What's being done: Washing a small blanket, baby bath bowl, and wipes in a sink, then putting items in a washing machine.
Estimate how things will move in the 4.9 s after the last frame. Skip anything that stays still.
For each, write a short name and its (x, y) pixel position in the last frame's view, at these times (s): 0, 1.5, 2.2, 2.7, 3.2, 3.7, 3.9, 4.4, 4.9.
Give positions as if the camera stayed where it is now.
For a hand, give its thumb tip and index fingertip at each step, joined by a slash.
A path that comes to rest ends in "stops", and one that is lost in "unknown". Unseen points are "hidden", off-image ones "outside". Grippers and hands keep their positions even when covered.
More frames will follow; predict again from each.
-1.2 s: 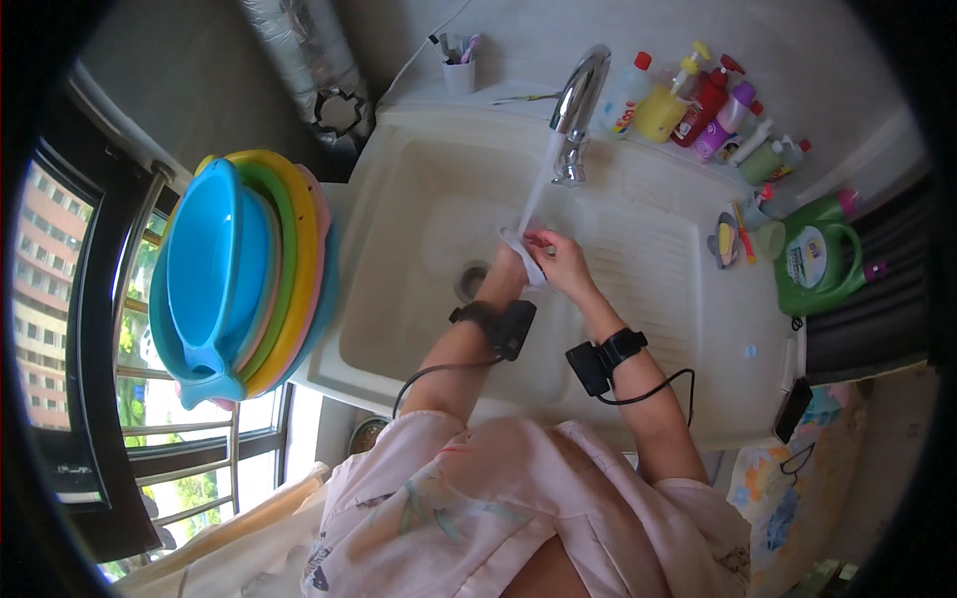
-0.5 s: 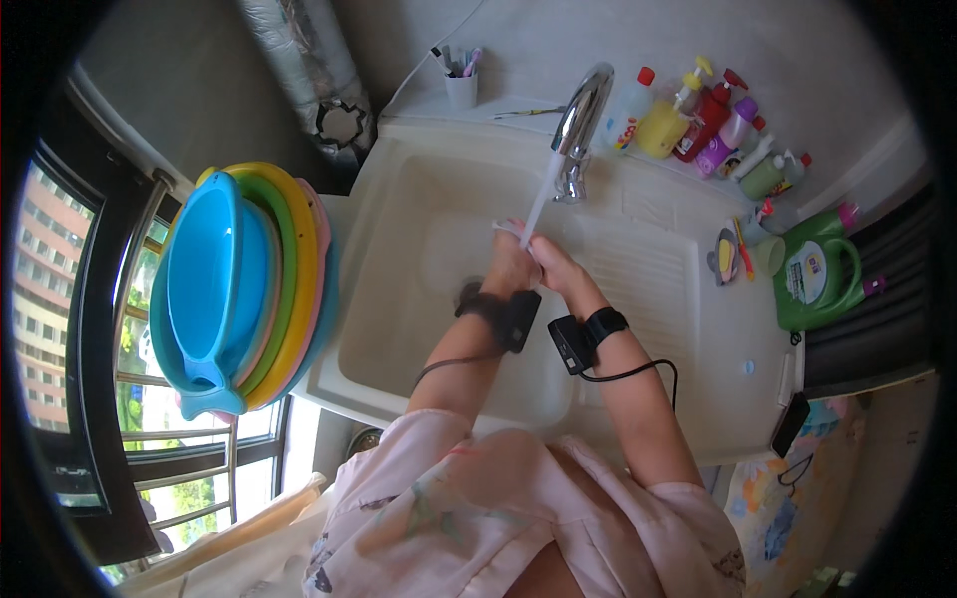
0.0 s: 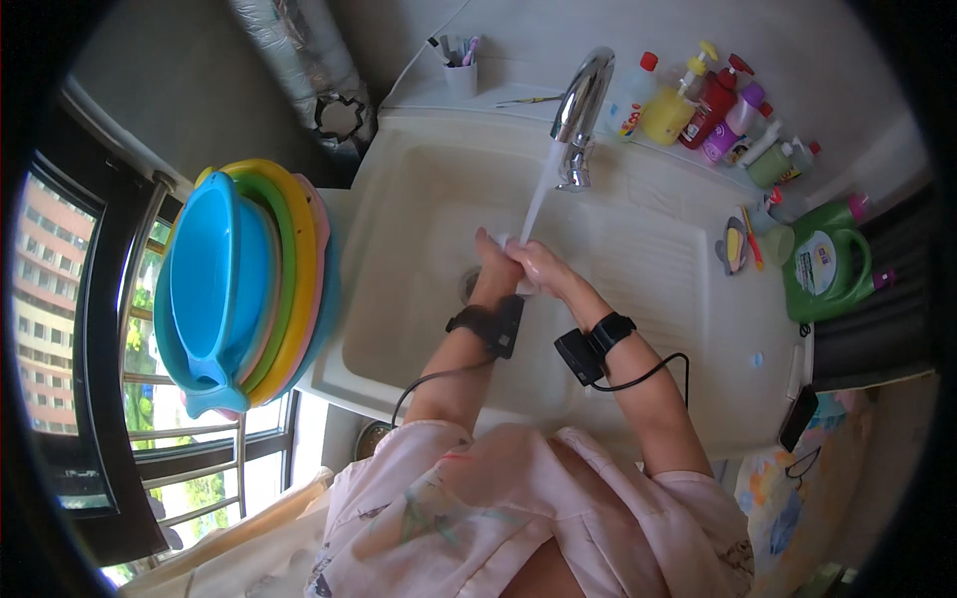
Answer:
small white wipe: (505, 245) (523, 261) (490, 239) (450, 181) (440, 187) (446, 184) (450, 177) (488, 173) (444, 181)
chrome gooseneck faucet: (586, 91) (566, 90) (576, 34) (562, 24) stops
left hand: (479, 227)/(513, 229) (502, 223)/(512, 237) (471, 219)/(478, 223) (428, 172)/(446, 169) (405, 197)/(417, 200) (421, 176)/(430, 172) (422, 184)/(429, 188) (433, 183)/(440, 182) (427, 169)/(439, 165)
right hand: (506, 247)/(497, 256) (567, 89)/(549, 96) (490, 67)/(497, 70) (444, 177)/(453, 173) (443, 176)/(434, 172) (435, 171)/(436, 169) (442, 168)/(440, 165) (485, 180)/(482, 175) (443, 159)/(434, 157)

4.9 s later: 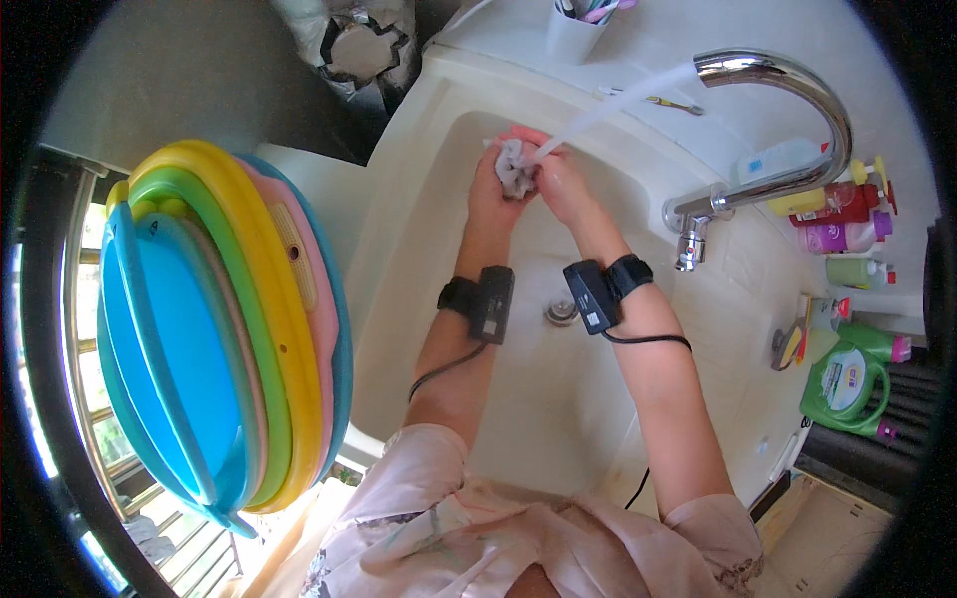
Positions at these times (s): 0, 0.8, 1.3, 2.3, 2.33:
small white wipe: (514, 167) (524, 169) (528, 233) (562, 313) (562, 313)
chrome gooseneck faucet: (831, 102) (838, 133) (846, 201) stops
left hand: (494, 143)/(509, 139) (511, 144)/(512, 145) (536, 205)/(533, 214) (533, 280)/(560, 283) (543, 285)/(566, 291)
right hand: (524, 141)/(510, 132) (660, 266)/(653, 261) (568, 254)/(580, 238) (572, 330)/(550, 319) (572, 328)/(552, 319)

